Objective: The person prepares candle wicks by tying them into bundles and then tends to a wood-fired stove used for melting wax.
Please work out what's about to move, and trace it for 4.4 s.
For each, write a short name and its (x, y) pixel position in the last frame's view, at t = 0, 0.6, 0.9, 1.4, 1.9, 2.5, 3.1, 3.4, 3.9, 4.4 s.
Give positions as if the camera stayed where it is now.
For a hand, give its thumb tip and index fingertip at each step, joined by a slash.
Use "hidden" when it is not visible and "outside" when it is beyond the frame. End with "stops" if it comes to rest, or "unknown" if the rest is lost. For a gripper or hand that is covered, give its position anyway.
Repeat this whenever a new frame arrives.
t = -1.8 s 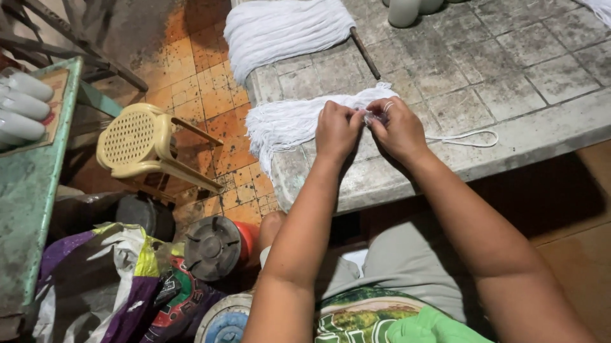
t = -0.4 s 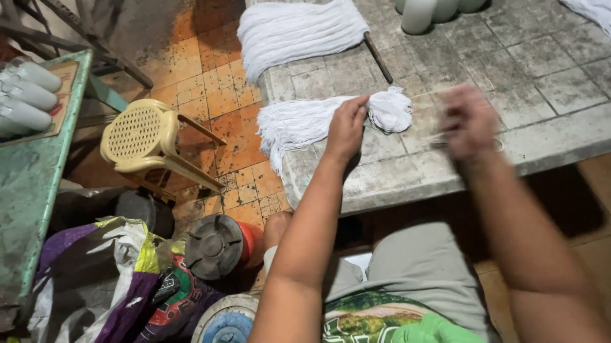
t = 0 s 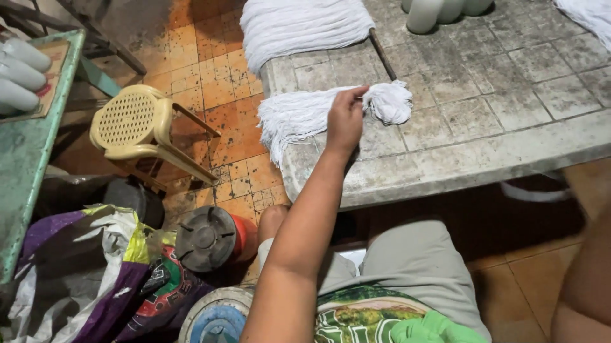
small bunch of white wick strands: (467, 129) (467, 135) (469, 142) (470, 143) (492, 150) (406, 159) (407, 174) (416, 161) (425, 151) (429, 150)
left hand: (358, 106)/(369, 89) (338, 133)/(343, 139) (298, 143)/(298, 143) (311, 159)/(308, 151) (308, 151)/(303, 149) (392, 148)/(399, 134) (410, 170)/(411, 160) (396, 143)/(393, 137) (397, 148)/(394, 143) (404, 149)/(401, 140)

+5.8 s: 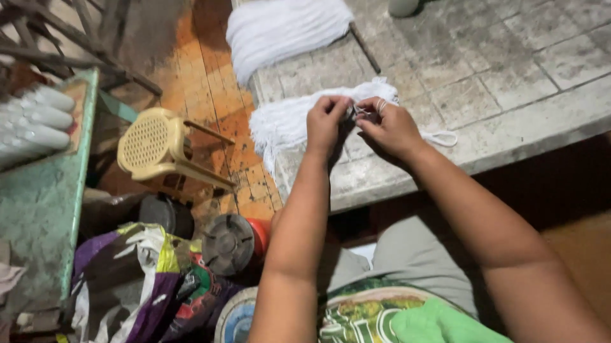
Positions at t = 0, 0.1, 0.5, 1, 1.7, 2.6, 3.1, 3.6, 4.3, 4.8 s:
small bunch of white wick strands: (406, 126) (415, 130) (410, 135) (542, 144) (462, 145) (460, 141) (468, 72) outside outside outside
left hand: (348, 100)/(347, 102) (346, 94)/(347, 94) (355, 115)/(359, 94) (353, 108)/(350, 89) (296, 155)/(298, 161) (299, 144)/(298, 149) (291, 130)/(288, 128) outside outside outside
right hand: (362, 124)/(361, 108) (357, 122)/(356, 117) (424, 82)/(414, 90) outside/(589, 76) (473, 95)/(474, 101) (474, 96)/(480, 99) (504, 52)/(500, 41) (301, 5)/(296, 4) outside outside

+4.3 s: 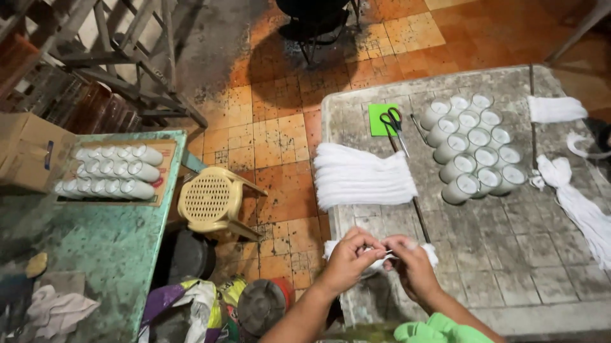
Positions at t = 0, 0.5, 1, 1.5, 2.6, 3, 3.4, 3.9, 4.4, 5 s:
small bunch of white wick strands: (391, 254) (409, 244) (461, 233) (477, 247) (498, 213) (524, 218) (499, 200) (464, 169) (446, 183) hidden
rod hung with white wicks: (368, 177) (368, 177) (368, 177) (368, 177) (368, 177) (368, 172) (366, 170) (374, 210) (365, 214) (329, 195)
left hand: (385, 253)/(384, 252) (396, 237)/(392, 234) (443, 231)/(440, 226) (474, 234)/(473, 229) (450, 210)/(442, 213) (419, 197)/(411, 200) (397, 202)/(393, 198) (361, 246)/(357, 241) (342, 245)/(342, 241) (318, 214)/(328, 220)
right hand: (388, 248)/(381, 243) (402, 244)/(403, 243) (448, 230)/(451, 226) (477, 254)/(481, 253) (545, 196)/(541, 196) (531, 205)/(523, 214) (499, 185)/(498, 184) (446, 179)/(461, 160) (431, 186)/(448, 165) (354, 227)/(357, 196)

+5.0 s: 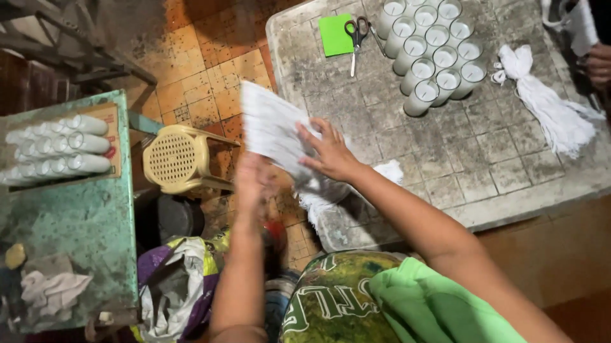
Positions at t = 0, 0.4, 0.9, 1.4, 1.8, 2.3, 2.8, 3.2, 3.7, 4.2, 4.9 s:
rod hung with white wicks: (279, 131) (255, 109) (324, 124) (343, 126) (343, 126) (343, 126) (343, 126) (343, 126) hidden hidden hidden
knotted bundle of white string: (342, 193) (350, 184) (354, 175) (380, 176) (380, 176) (380, 176) (380, 176) hidden hidden hidden hidden
left hand: (257, 153)/(269, 157) (293, 133)/(292, 133) (377, 148)/(378, 142) (254, 183)/(259, 178) (191, 226)/(193, 231) (215, 205)/(216, 207) (203, 185)/(203, 189) (153, 70)/(160, 73) (162, 33)/(163, 39) outside/(109, 1) outside
right hand: (302, 160)/(302, 127) (392, 179)/(390, 161) (421, 158)/(420, 154) (307, 173)/(333, 141) (300, 174)/(332, 141) (309, 179)/(341, 146) (324, 182)/(346, 158) (341, 134)/(349, 143) outside outside outside

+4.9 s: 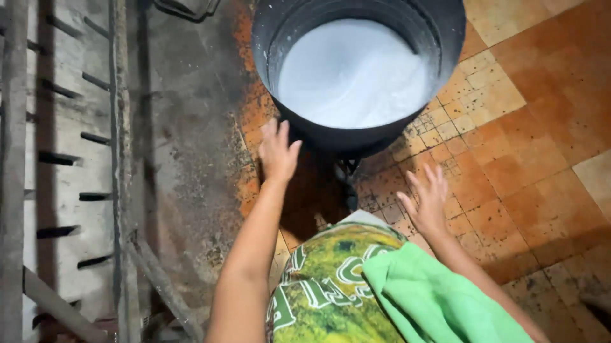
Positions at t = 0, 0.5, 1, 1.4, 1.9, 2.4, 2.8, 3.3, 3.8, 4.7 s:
left hand: (297, 146)/(285, 126) (298, 117)/(299, 92) (225, 80)/(240, 66) (193, 39)/(198, 19) outside outside outside outside outside outside
right hand: (399, 198)/(408, 176) (327, 103)/(338, 115) (315, 80)/(332, 92) (323, 83)/(343, 93) (335, 55)/(351, 53) outside outside outside outside outside

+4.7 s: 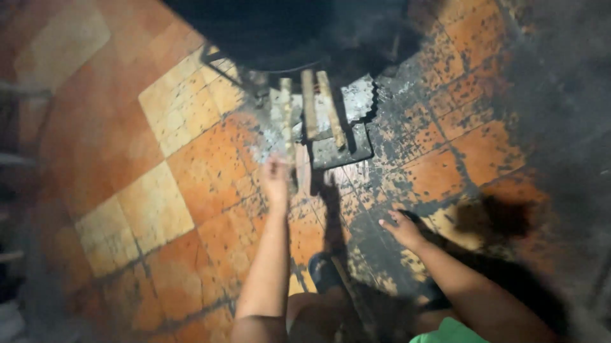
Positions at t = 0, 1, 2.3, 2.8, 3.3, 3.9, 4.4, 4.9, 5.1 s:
long knobby firewood stick: (287, 129) (287, 129) (280, 141) (284, 140) (285, 142) (287, 140) stops
short brown firewood stick: (309, 105) (309, 105) (295, 119) (291, 124) (283, 132) (280, 139) stops
pale mottled firewood stick: (331, 111) (331, 111) (331, 111) (331, 111) (331, 111) (331, 111) (312, 124) (319, 117) (318, 115)
left hand: (285, 159)/(281, 153) (294, 177)/(284, 169) (265, 173)/(268, 153) (272, 175)/(271, 155) (270, 175)/(272, 155) (273, 173)/(274, 154) (276, 171)/(276, 154) stops
right hand: (380, 222)/(389, 213) (361, 188)/(364, 174) (290, 145)/(299, 128) (289, 149)/(299, 125) (287, 148)/(298, 124) (307, 145)/(327, 131) (308, 157)/(318, 141) (319, 151)/(324, 131) (316, 139)/(316, 130)

